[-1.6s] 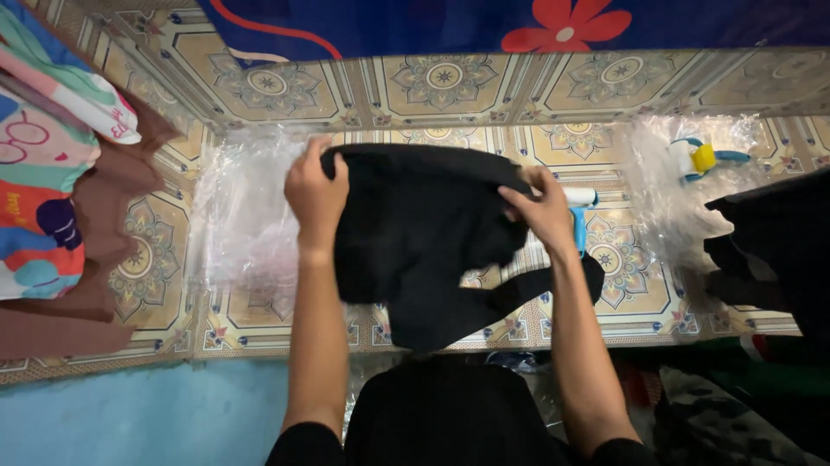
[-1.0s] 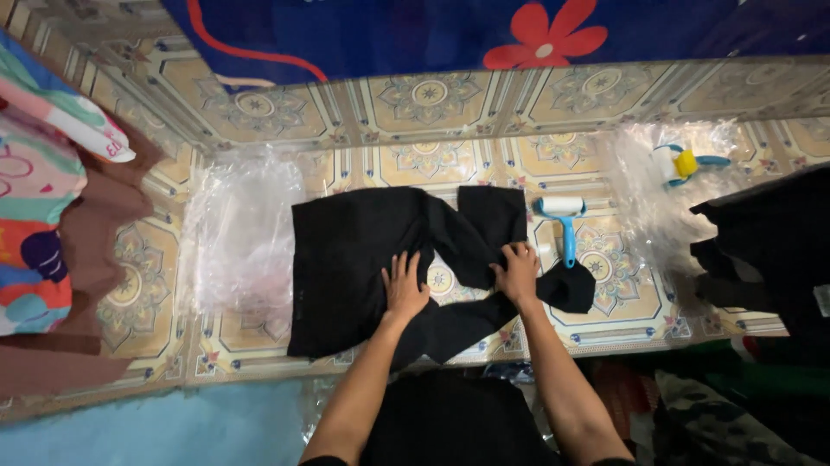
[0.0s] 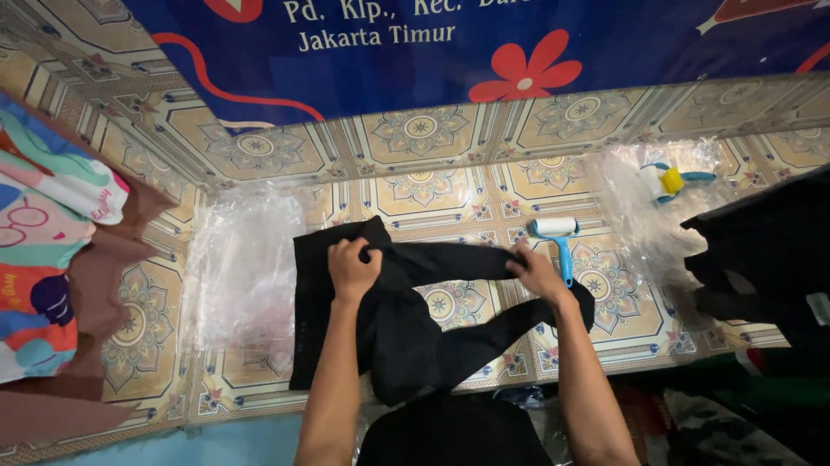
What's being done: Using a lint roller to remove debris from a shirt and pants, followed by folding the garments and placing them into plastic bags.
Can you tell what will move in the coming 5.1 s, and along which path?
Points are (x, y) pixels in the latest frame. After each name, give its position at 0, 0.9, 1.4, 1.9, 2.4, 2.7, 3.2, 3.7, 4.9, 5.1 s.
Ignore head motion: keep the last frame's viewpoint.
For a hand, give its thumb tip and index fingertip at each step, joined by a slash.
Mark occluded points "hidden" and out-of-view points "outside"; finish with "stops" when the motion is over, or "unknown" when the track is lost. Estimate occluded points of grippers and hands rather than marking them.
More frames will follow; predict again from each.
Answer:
blue lint roller with white roll: (558, 239) (544, 226) (495, 239) (570, 216) (549, 205) (523, 230) (529, 245) (506, 262) (488, 233) (527, 232)
left hand: (370, 253)/(369, 250) (407, 283)/(405, 251) (426, 260)/(426, 251) (418, 296)/(410, 263) (350, 283)/(355, 275) (411, 288)/(414, 273) (443, 289)/(437, 256) (437, 286)/(435, 255) (446, 292)/(439, 261) (447, 278)/(450, 266)
right hand: (505, 265)/(507, 258) (539, 257)/(551, 245) (502, 271)/(511, 258) (556, 241)/(573, 235) (537, 235)/(550, 225) (521, 252)/(533, 241) (536, 260)/(538, 243) (535, 269)/(517, 251) (507, 271)/(504, 237) (549, 268)/(546, 238)

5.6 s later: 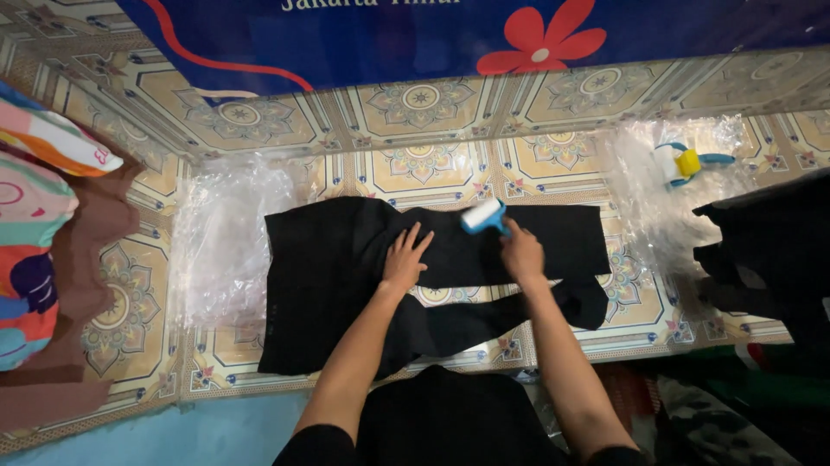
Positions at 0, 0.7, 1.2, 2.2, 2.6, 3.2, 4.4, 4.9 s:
blue lint roller with white roll: (488, 219) (469, 239) (500, 241) (497, 240) (441, 249) (498, 241) (468, 263) (481, 229)
left hand: (424, 267)/(431, 233) (422, 260)/(409, 232) (416, 284)/(414, 259) (400, 279)/(398, 259) (403, 287)/(406, 259) (410, 283)/(408, 275) (388, 286)/(385, 252) (425, 290)/(436, 269)
right hand: (504, 242)/(501, 222) (502, 254)/(492, 234) (533, 261)/(524, 240) (537, 263)/(529, 250) (477, 259)/(469, 246) (540, 266)/(530, 244) (498, 269)/(493, 264) (496, 239)/(498, 233)

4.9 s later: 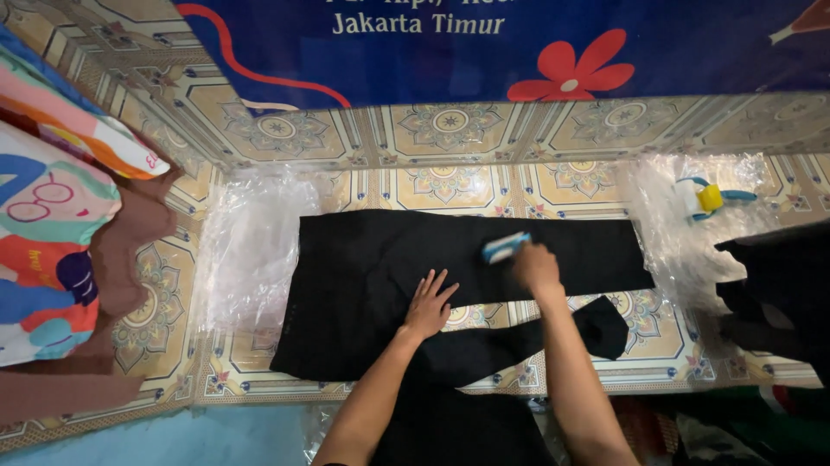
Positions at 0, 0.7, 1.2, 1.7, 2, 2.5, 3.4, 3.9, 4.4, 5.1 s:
blue lint roller with white roll: (507, 249) (429, 231) (474, 246) (428, 278) (409, 257) (422, 225) (366, 262) (342, 259) (326, 250) (324, 223)
left hand: (447, 305)/(459, 285) (452, 317)/(458, 301) (397, 300)/(385, 273) (378, 300)/(381, 298) (385, 301)/(387, 293) (404, 302)/(409, 286) (383, 310)/(392, 310) (379, 305)/(387, 302) (371, 301)/(379, 298) (375, 293)/(377, 270)
right hand: (522, 260)/(523, 254) (450, 256)/(449, 234) (514, 263)/(498, 242) (452, 286)/(450, 276) (428, 280)/(423, 257) (437, 252)/(436, 226) (399, 266)/(379, 254) (379, 264)/(359, 254) (358, 262)/(344, 250) (354, 232)/(341, 217)

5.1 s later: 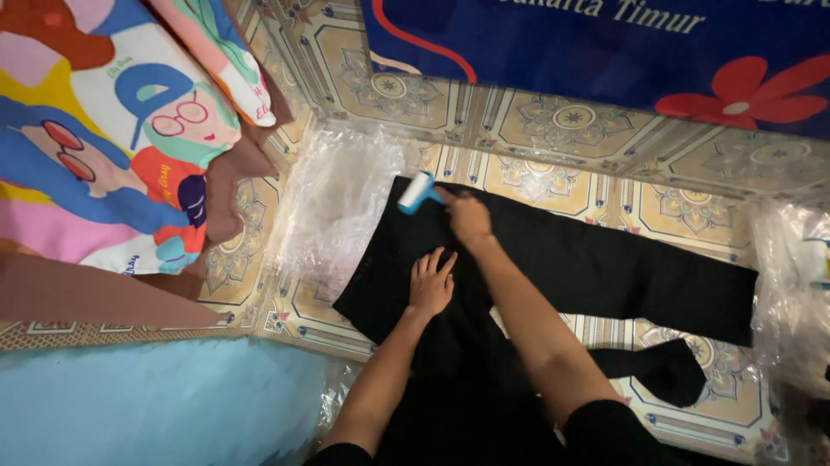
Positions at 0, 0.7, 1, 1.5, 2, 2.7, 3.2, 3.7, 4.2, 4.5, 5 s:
black pants: (482, 282) (498, 283) (499, 279) (487, 253) (495, 257) (502, 263) (504, 256) (509, 255) (509, 250) (512, 254) (515, 270)
blue lint roller with white roll: (420, 194) (563, 272) (555, 258) (581, 272) (591, 321) (572, 314) (570, 267) (618, 271) (621, 281) (671, 287) (668, 326)
left hand: (450, 276)/(456, 254) (505, 299)/(518, 279) (510, 295)/(520, 276) (490, 257)/(492, 240) (498, 301)/(498, 295) (503, 314)/(505, 308) (518, 276)/(514, 270) (503, 281)/(507, 268) (487, 257)/(491, 244) (477, 262)/(491, 260) (525, 299)/(528, 293)
right hand: (447, 210)/(438, 192) (579, 313)/(589, 293) (566, 298)/(583, 276) (592, 305)/(605, 295) (612, 350)/(615, 339) (571, 338)/(587, 337) (545, 298)/(584, 297) (623, 300)/(645, 295) (643, 319)/(653, 303) (685, 323)/(695, 311) (677, 356)/(689, 349)

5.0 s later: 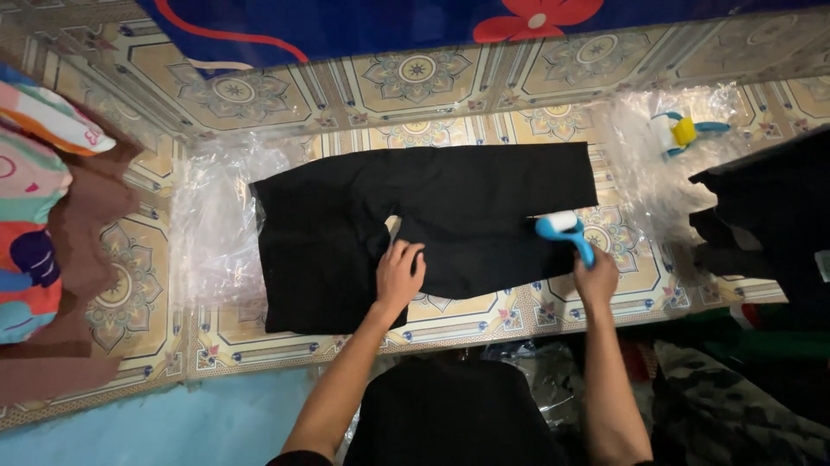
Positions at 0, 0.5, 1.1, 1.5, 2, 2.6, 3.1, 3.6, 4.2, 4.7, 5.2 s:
black pants: (412, 230) (418, 227) (418, 229) (414, 229) (414, 229) (414, 229) (413, 232) (418, 233) (424, 232) (427, 229) (434, 222)
blue lint roller with white roll: (564, 232) (557, 201) (557, 234) (531, 206) (533, 213) (509, 241) (468, 243) (542, 235) (499, 231) (485, 231) (503, 223)
left hand: (422, 255)/(423, 248) (409, 263)/(406, 235) (450, 279)/(449, 250) (453, 286)/(451, 255) (447, 286)/(445, 258) (441, 285)/(442, 260) (426, 271)/(425, 260) (444, 272)/(444, 258) (384, 247)/(390, 239) (390, 230)/(386, 226) (427, 273)/(413, 239)
right hand: (578, 255)/(587, 245) (561, 227)/(569, 214) (561, 257)/(570, 234) (542, 234)/(539, 211) (555, 238)/(541, 215) (540, 251)/(517, 244) (502, 258)/(486, 225) (577, 264)/(561, 229) (533, 246)/(519, 226) (516, 253)/(506, 232) (537, 234)/(522, 211)

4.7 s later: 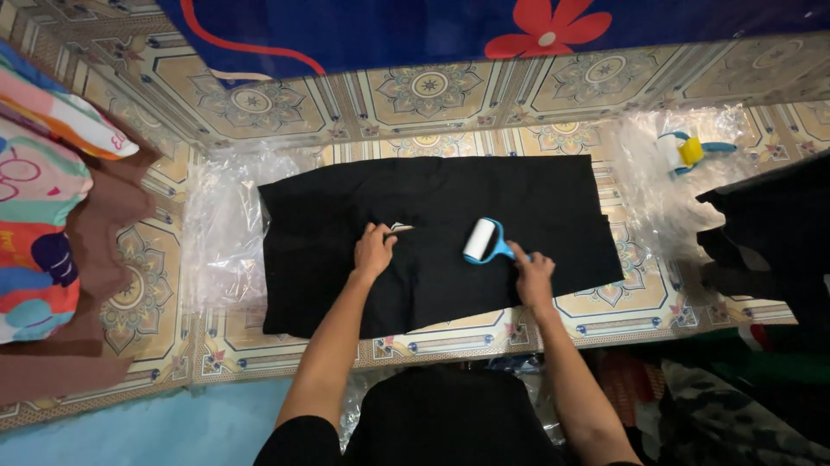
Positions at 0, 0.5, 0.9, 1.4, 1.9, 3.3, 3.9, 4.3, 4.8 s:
black pants: (431, 239) (438, 233) (434, 234) (434, 234) (434, 234) (420, 237) (442, 226) stops
blue lint roller with white roll: (488, 242) (506, 234) (483, 244) (442, 266) (430, 276) (387, 267) (422, 239) (427, 274) (419, 276)
left hand: (394, 241)/(390, 237) (431, 284)/(417, 249) (416, 292)/(400, 264) (396, 290)/(385, 269) (384, 297)/(373, 278) (380, 299)/(382, 295) (375, 272)/(359, 248) (356, 283)/(355, 269) (346, 287)/(351, 276)
right hand: (519, 264)/(509, 243) (539, 246)/(525, 223) (519, 255)/(503, 238) (472, 268)/(459, 258) (464, 274)/(445, 264) (408, 274)/(399, 262) (457, 251)/(440, 232) (457, 276)/(446, 267) (445, 280)/(436, 269)

